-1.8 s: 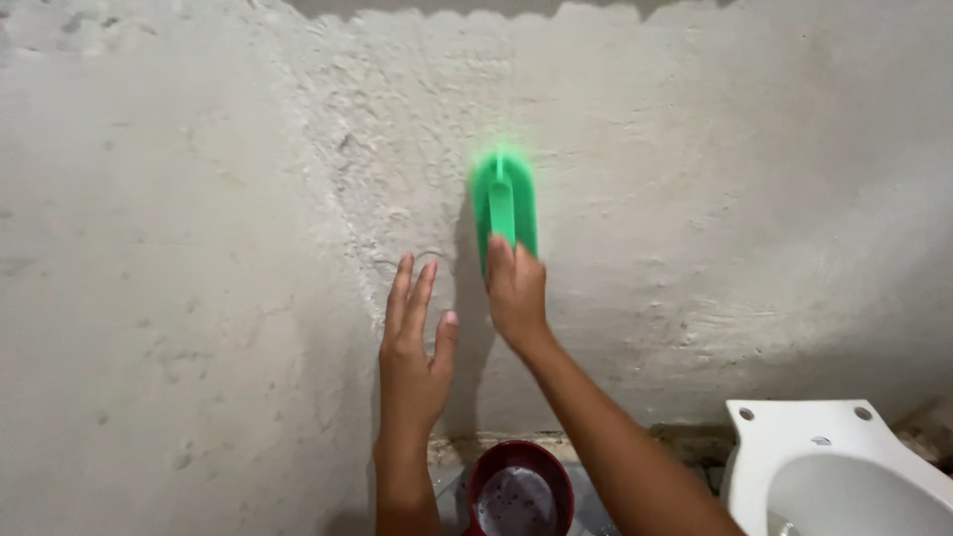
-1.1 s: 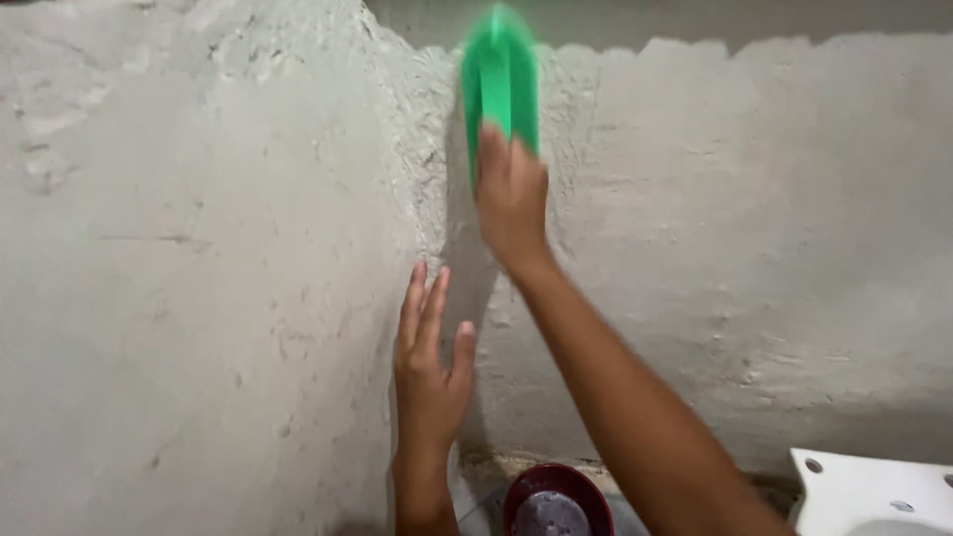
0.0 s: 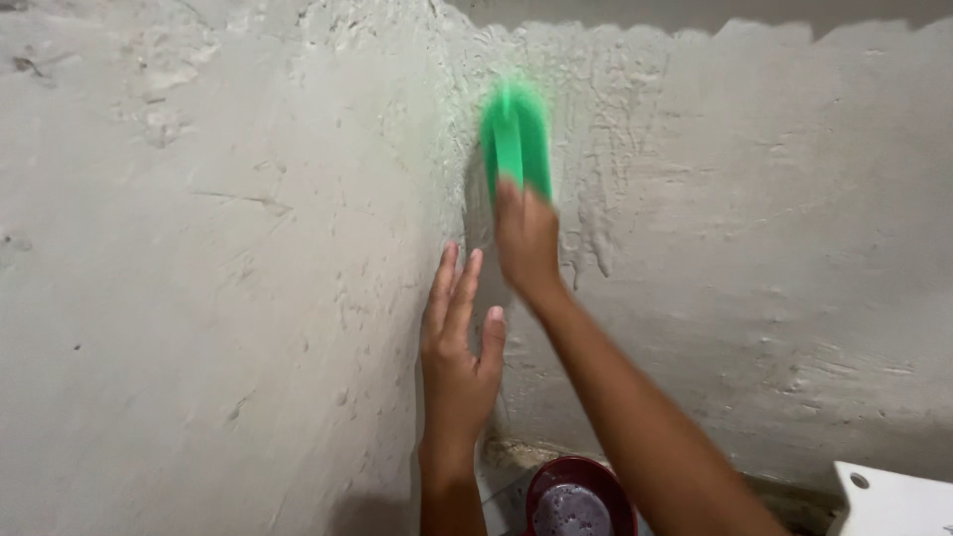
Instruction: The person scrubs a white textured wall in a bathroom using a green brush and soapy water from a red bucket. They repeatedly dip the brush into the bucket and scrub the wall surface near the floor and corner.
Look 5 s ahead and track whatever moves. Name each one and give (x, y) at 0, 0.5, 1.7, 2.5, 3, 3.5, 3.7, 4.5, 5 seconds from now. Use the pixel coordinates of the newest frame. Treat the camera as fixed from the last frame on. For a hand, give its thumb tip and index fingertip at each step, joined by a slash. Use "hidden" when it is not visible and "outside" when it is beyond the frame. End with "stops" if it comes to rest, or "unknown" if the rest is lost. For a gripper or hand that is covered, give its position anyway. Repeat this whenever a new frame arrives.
green scrub brush: (517, 155) (491, 172) (507, 154) (597, 153) (656, 98) (703, 103) (630, 238) (544, 264) (510, 304)
left hand: (496, 308)/(476, 253) (456, 312)/(455, 288) (496, 311)/(502, 297) (538, 318)/(546, 304) (551, 320)/(561, 308) (557, 322)/(566, 310) (545, 319)/(554, 306) (493, 316)/(501, 303) (478, 323)/(485, 309)
right hand: (510, 183)/(502, 212) (479, 193)/(481, 223) (495, 181)/(489, 189) (592, 181)/(572, 228) (653, 142)/(622, 192) (701, 141)/(662, 196) (624, 259)/(605, 295) (538, 280)/(527, 278) (489, 319)/(482, 322)

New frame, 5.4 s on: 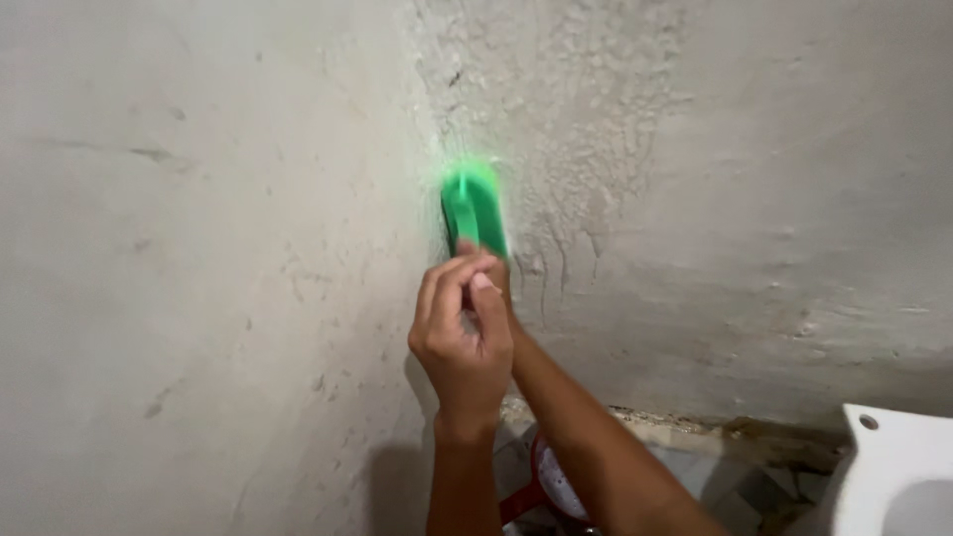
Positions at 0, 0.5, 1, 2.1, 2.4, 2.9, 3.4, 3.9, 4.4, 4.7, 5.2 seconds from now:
green scrub brush: (474, 217) (596, 480) (598, 487) (506, 343) (491, 274) (527, 284) (537, 342) (539, 359) (536, 357) (555, 296) (543, 323)
left hand: (479, 274)/(485, 259) (538, 355)/(539, 357) (541, 450)/(537, 456) (493, 358)/(503, 360) (496, 362)/(506, 367) (516, 390)/(517, 395) (514, 403)/(514, 406) (513, 400)/(513, 411) stops
right hand: (466, 252)/(462, 270) (600, 467)/(607, 487) (593, 477)/(588, 499) (495, 363)/(489, 365) (489, 307)/(486, 332) (523, 317)/(513, 338) (535, 357)/(528, 372) (535, 365)/(528, 379) (535, 360)/(528, 377) (555, 308)/(548, 324) (545, 328)/(535, 353)

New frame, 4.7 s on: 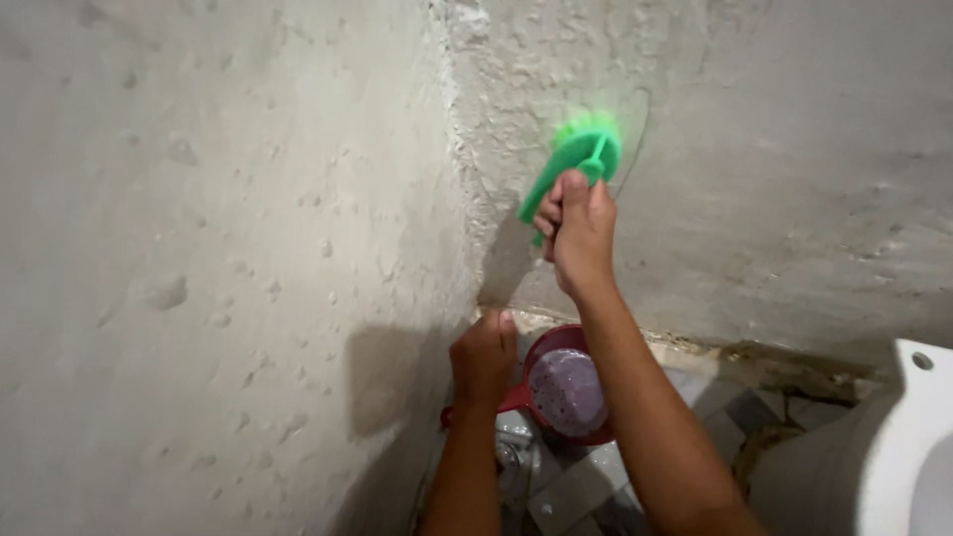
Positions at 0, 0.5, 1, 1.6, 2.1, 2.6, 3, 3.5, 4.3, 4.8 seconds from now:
green scrub brush: (572, 171) (548, 211) (537, 225) (571, 238) (560, 260) (582, 255) (606, 156) (615, 208) (592, 434) (588, 451)
red bucket with long handle: (575, 386) (575, 386) (575, 386) (575, 386) (575, 386) (575, 386) (575, 386) (575, 386) (626, 425) (609, 431)
left hand: (505, 314)/(502, 324) (506, 314)/(502, 324) (512, 315)/(509, 318) (522, 320)/(517, 324) (523, 321)/(516, 328) (536, 315)/(531, 322) (532, 314)/(528, 318) (525, 329)/(522, 330) (546, 411)/(554, 391) (529, 367)/(530, 364)
right hand: (571, 188)/(557, 211) (551, 217)/(534, 249) (545, 211)/(527, 246) (590, 225)/(568, 234) (571, 242)/(551, 256) (585, 239)/(568, 250) (626, 143)/(594, 172) (640, 217)/(609, 229) (582, 415)/(574, 409) (585, 416)/(577, 432)

